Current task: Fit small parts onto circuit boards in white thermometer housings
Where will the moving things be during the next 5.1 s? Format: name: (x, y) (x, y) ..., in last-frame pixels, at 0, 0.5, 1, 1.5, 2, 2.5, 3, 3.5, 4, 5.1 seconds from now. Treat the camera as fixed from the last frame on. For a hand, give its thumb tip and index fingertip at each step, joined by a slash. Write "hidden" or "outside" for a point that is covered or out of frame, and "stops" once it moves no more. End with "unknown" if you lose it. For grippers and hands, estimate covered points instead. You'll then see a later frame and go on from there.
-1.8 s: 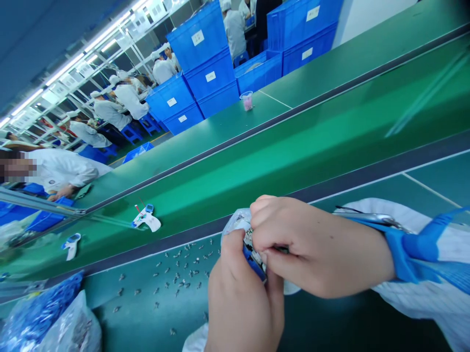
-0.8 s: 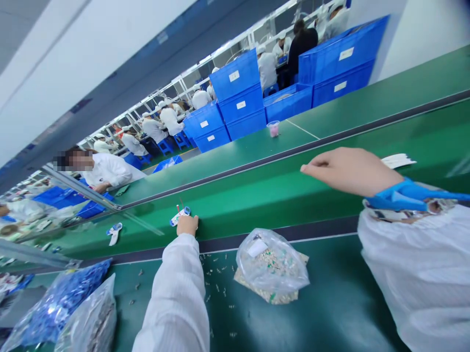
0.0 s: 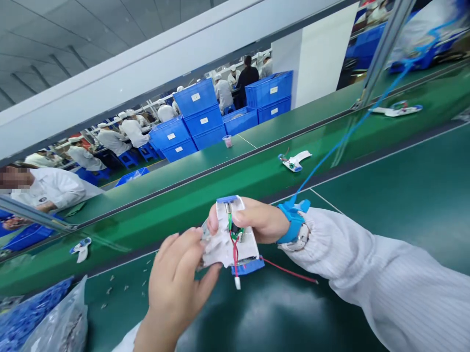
white thermometer housing with circuit board: (232, 238) hidden outside (187, 243) (203, 234) (200, 236) (206, 239) (211, 243) (218, 251) (270, 171)
left hand: (212, 261)/(212, 256) (243, 339)/(238, 323) (213, 308)/(209, 285) (201, 261)/(202, 245) (208, 257)/(200, 242) (200, 248)/(200, 232) (207, 252)/(206, 234) (214, 253)/(212, 235) (227, 263)/(212, 241) unknown
right hand: (229, 219)/(215, 229) (221, 263)/(227, 270) (217, 294)/(221, 300) (204, 225)/(199, 228) (207, 231)/(212, 240) (208, 241)/(217, 255) (219, 241)/(233, 256) (222, 240)/(235, 255) (223, 246)/(238, 254) (251, 194)/(257, 197)

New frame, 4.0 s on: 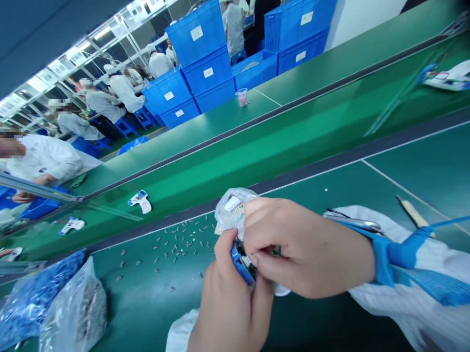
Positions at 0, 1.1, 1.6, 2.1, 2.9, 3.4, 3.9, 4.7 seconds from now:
white thermometer housing with circuit board: (258, 268) (328, 130) stops
right hand: (258, 249)/(285, 265) (286, 167)/(292, 171) (348, 256)/(344, 256) (298, 336)/(300, 343) outside outside outside outside

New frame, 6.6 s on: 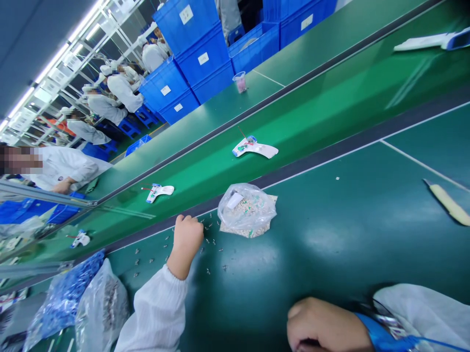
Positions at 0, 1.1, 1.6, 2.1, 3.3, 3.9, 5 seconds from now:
white thermometer housing with circuit board: (254, 148) (254, 148) (263, 159) outside (329, 342) (278, 278) (273, 248)
left hand: (203, 230)/(200, 222) (238, 262)/(236, 261) (249, 283)/(250, 282) outside/(317, 348) outside/(297, 336) (281, 284)/(274, 268) (216, 232)/(221, 213)
right hand: outside (278, 146)/(283, 140) (280, 170)/(280, 165) unknown

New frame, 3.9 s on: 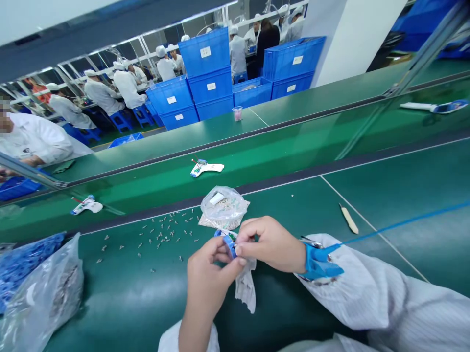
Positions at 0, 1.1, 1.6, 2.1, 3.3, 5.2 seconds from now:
white thermometer housing with circuit board: (241, 260) (239, 228) (240, 243) (241, 242) (257, 215) (256, 139)
white thermometer housing with circuit board: (206, 168) (206, 168) (206, 168) (206, 168) (206, 168) (271, 152)
left hand: (242, 259)/(240, 246) (205, 204)/(209, 196) (221, 199)/(228, 203) (227, 202)/(232, 207) (240, 224)/(239, 202) unknown
right hand: (235, 248)/(241, 256) (232, 200)/(216, 199) (240, 228)/(231, 236) (236, 231)/(245, 249) (250, 216)/(260, 234) (272, 169)/(268, 171)

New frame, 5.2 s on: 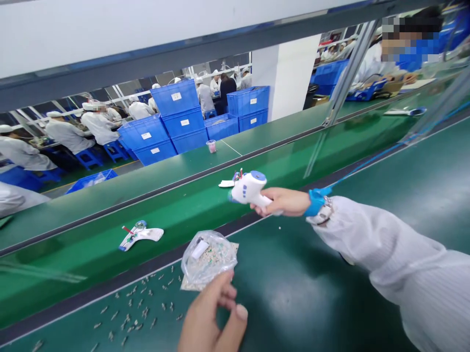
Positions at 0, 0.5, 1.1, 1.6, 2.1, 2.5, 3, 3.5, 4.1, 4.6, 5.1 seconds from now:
white thermometer housing with circuit board: (250, 190) (205, 276) (205, 290) (205, 283) (209, 291) (212, 289) (216, 288) (224, 280) (234, 290) (239, 244) (262, 176)
white thermometer housing with circuit board: (141, 235) (141, 235) (141, 235) (141, 235) (141, 235) (141, 235) (141, 235) (141, 235) (141, 235) (141, 235) (232, 194)
right hand: (254, 209)/(251, 208) (232, 278)/(222, 304) (206, 283)/(221, 298) (220, 237)/(209, 238) (202, 267)/(204, 281) (212, 258)/(218, 279) (219, 273)/(229, 299) (225, 272)/(233, 301) (233, 284)/(260, 294) (235, 211)/(239, 223) (241, 192)/(244, 187)

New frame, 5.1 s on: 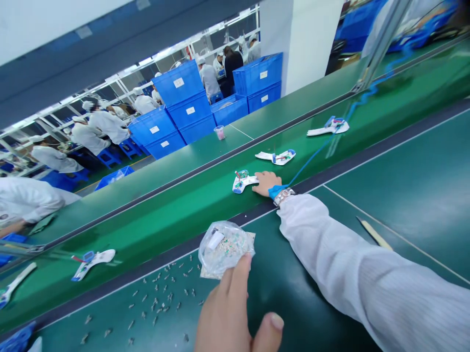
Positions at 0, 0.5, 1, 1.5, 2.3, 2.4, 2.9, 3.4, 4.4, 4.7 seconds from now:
white thermometer housing with circuit board: (245, 181) (225, 223) (266, 319) (247, 301) (239, 277) (240, 276) (218, 269) (215, 258) (250, 295) (254, 296)
left hand: (265, 287)/(258, 271) (186, 265)/(189, 246) (221, 280)/(238, 271) (227, 300)/(225, 274) (231, 280)/(212, 263) (233, 280)/(213, 264) (218, 281)/(193, 274) (234, 269)/(215, 262) (233, 288)/(225, 251) (237, 288)/(231, 251)
right hand: (254, 178)/(257, 173) (255, 213)/(241, 206) (287, 262)/(263, 270) (234, 231)/(231, 233) (231, 230)/(224, 234) (228, 237)/(223, 242) (218, 251)/(225, 269) (231, 240)/(223, 253) (242, 279)/(279, 288) (245, 277)/(285, 279)

